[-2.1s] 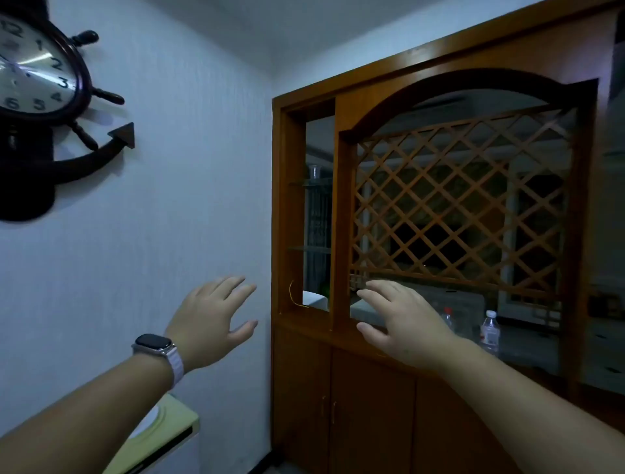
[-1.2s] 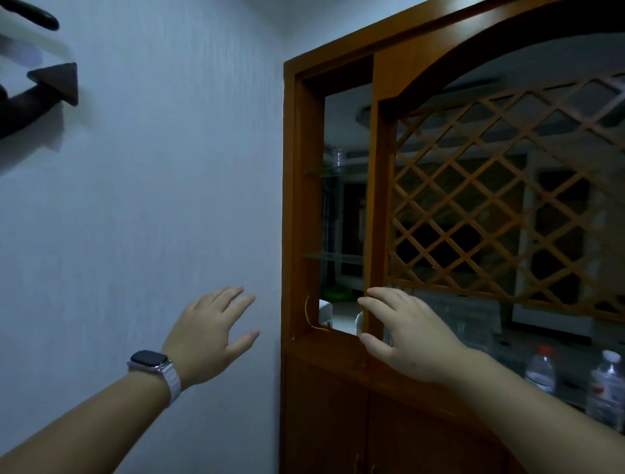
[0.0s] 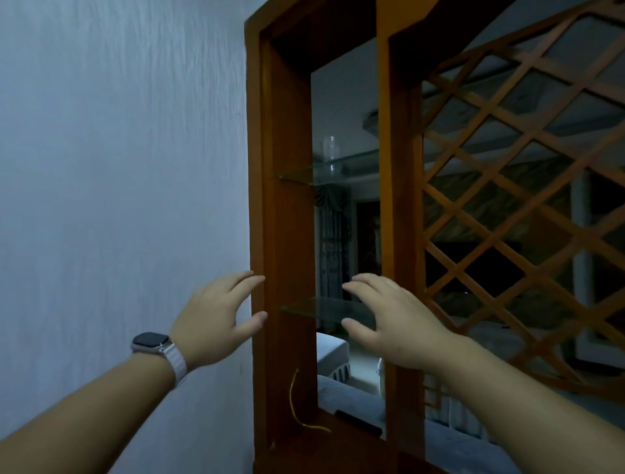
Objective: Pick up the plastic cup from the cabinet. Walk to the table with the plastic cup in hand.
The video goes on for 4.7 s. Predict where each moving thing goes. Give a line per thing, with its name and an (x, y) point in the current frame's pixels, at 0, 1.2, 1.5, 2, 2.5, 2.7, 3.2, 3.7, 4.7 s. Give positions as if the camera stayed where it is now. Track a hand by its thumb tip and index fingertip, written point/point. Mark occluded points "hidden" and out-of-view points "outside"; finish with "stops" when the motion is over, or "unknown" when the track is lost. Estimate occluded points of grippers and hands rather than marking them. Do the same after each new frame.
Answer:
clear plastic cup: (331, 150) (331, 150) (331, 150) (330, 149) (326, 139) (323, 133) (309, 123) (304, 161) (373, 312)
left hand: (265, 311)/(260, 277) (293, 170)/(293, 151) (310, 154)/(310, 146) (328, 153)/(331, 152) (328, 144)/(325, 133) (324, 138)/(320, 126) (309, 128)/(305, 115) (302, 169)/(303, 154) (372, 326)/(369, 295)
right hand: (342, 317)/(340, 277) (308, 166)/(314, 142) (319, 152)/(333, 139) (331, 155)/(344, 154) (325, 154)/(336, 134) (324, 156)/(333, 123) (308, 149)/(322, 119) (302, 186)/(318, 163) (365, 340)/(382, 321)

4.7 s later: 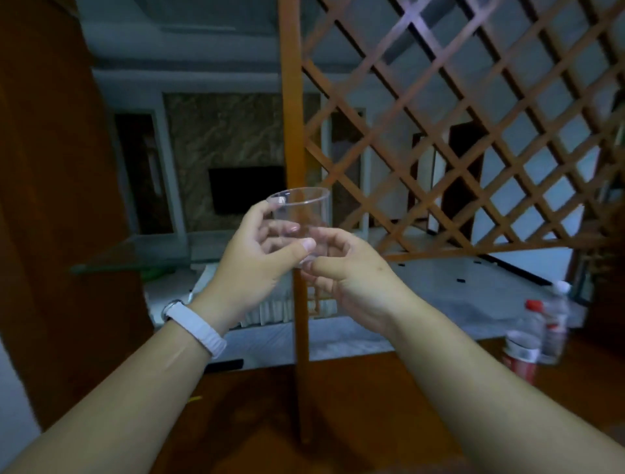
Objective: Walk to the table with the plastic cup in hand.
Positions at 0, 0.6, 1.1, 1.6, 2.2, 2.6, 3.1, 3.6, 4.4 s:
clear plastic cup: (302, 225) (534, 314) outside outside outside hidden hidden hidden hidden
left hand: (310, 244)/(289, 202) (557, 342)/(508, 283) outside outside outside unknown
right hand: (300, 267)/(303, 236) (537, 365)/(524, 324) outside outside outside unknown

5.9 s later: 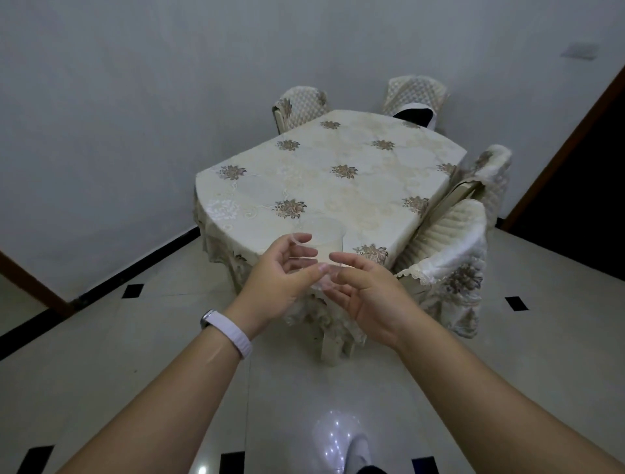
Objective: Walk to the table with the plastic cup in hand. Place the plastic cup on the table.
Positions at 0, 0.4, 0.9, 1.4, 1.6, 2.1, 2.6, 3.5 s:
clear plastic cup: (318, 250) (338, 203) (359, 172) (356, 177) (351, 187) (341, 208) stops
left hand: (324, 267)/(313, 240) (345, 212)/(333, 196) (365, 176)/(356, 162) (359, 184)/(354, 170) (353, 194)/(349, 181) (340, 214)/(338, 204) (339, 221)/(337, 206) (338, 221)/(331, 208)
right hand: (328, 278)/(327, 257) (344, 223)/(342, 211) (360, 188)/(358, 180) (356, 193)/(356, 185) (350, 201)/(351, 193) (341, 218)/(344, 210) (337, 226)/(343, 221) (344, 225)/(352, 218)

